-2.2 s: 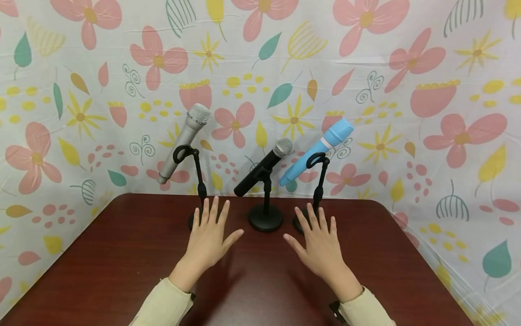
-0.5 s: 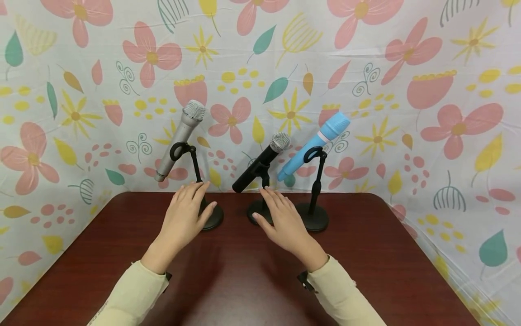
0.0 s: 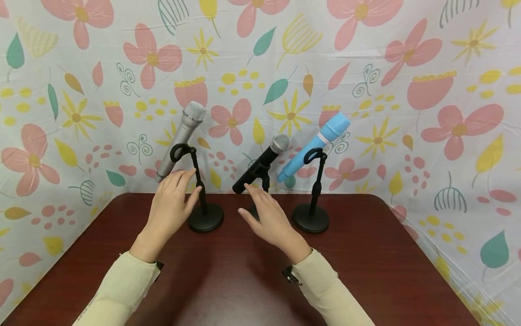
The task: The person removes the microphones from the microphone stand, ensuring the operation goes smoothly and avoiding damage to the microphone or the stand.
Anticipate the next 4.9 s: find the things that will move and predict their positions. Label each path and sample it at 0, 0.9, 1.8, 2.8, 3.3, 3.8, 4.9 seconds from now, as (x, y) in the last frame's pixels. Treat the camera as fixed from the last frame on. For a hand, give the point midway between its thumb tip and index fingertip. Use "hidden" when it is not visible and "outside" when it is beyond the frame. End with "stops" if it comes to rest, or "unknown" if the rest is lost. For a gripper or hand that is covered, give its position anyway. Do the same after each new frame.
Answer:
left hand: (206, 179) (183, 157) (183, 143) (192, 134) (193, 134) (194, 135) (195, 130)

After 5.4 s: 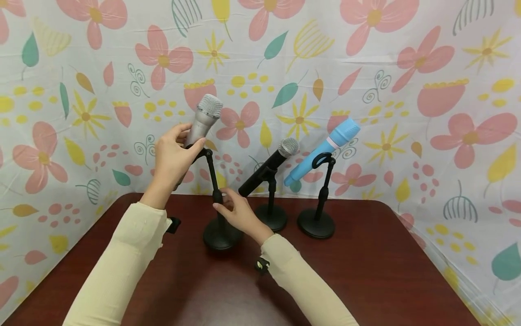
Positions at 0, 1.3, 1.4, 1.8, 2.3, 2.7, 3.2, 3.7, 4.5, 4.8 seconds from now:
silver microphone: (194, 139) (217, 144) (217, 144) (218, 141) (219, 136) (218, 134) (220, 129) (216, 123) (193, 128) (194, 150)
black microphone stand with round base: (217, 197) (242, 205) (242, 205) (242, 205) (242, 207) (243, 208) (246, 209) stops
left hand: (207, 132) (230, 138) (230, 137) (230, 133) (229, 130) (230, 128) (231, 122) (225, 116) (203, 120) (202, 139)
right hand: (224, 198) (248, 206) (248, 206) (248, 206) (248, 210) (248, 210) (250, 211) (250, 212) (254, 211) (255, 208)

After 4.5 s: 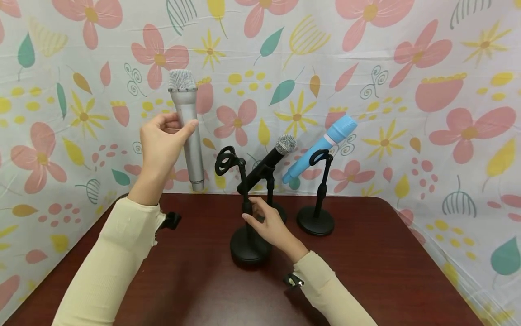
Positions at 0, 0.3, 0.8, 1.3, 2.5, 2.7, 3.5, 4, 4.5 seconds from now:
silver microphone: (189, 127) (190, 148) (194, 175) (196, 196) (203, 240) (203, 245) (202, 257) (202, 264) (202, 265)
black microphone stand with round base: (247, 207) (247, 205) (244, 202) (243, 198) (240, 197) (239, 196) (236, 196) (236, 194) (233, 190)
left hand: (198, 119) (199, 138) (202, 162) (205, 180) (214, 224) (215, 229) (214, 242) (214, 248) (214, 251)
right hand: (252, 209) (252, 206) (251, 202) (250, 198) (246, 197) (245, 197) (242, 196) (242, 194) (239, 191)

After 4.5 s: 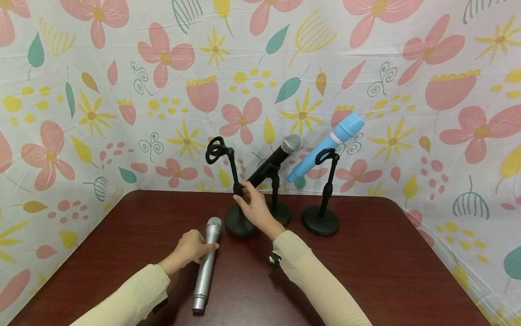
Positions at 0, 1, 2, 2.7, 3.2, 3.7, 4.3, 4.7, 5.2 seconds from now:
black microphone stand with round base: (238, 189) (228, 179) (225, 180) (223, 181) stops
left hand: (219, 250) (220, 250) (220, 248) (208, 167) (218, 137) (224, 137) (229, 140) (229, 145) (232, 164)
right hand: (244, 190) (234, 181) (230, 182) stops

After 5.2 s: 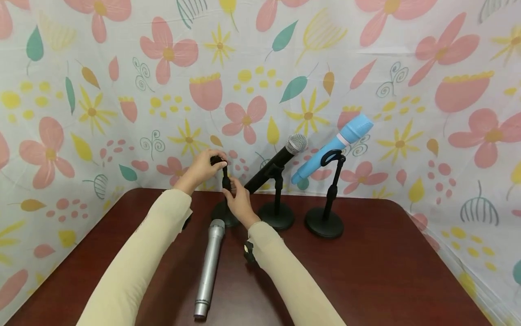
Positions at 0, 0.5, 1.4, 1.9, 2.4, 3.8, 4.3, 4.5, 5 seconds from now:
left hand: (235, 163) (236, 171) (237, 171) (243, 166) (260, 167) (283, 161) stops
right hand: (233, 184) (232, 184) (239, 191) (258, 197) (280, 201) (286, 190) (284, 192) (284, 192) (281, 197)

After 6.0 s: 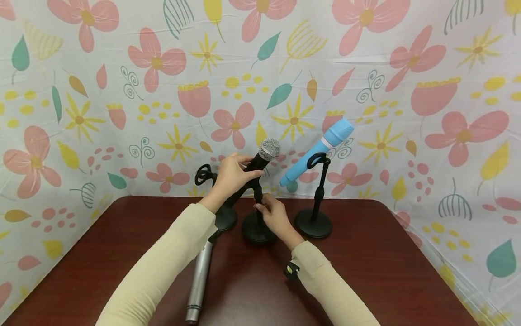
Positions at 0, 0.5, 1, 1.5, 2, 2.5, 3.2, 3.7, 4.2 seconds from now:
black microphone with silver mesh head: (249, 173) (246, 174) (245, 173) (246, 170) (244, 161) (231, 157) (226, 199) (229, 225) (228, 240)
left hand: (267, 165) (265, 165) (264, 165) (263, 162) (255, 147) (242, 146) (236, 180) (239, 204) (239, 219)

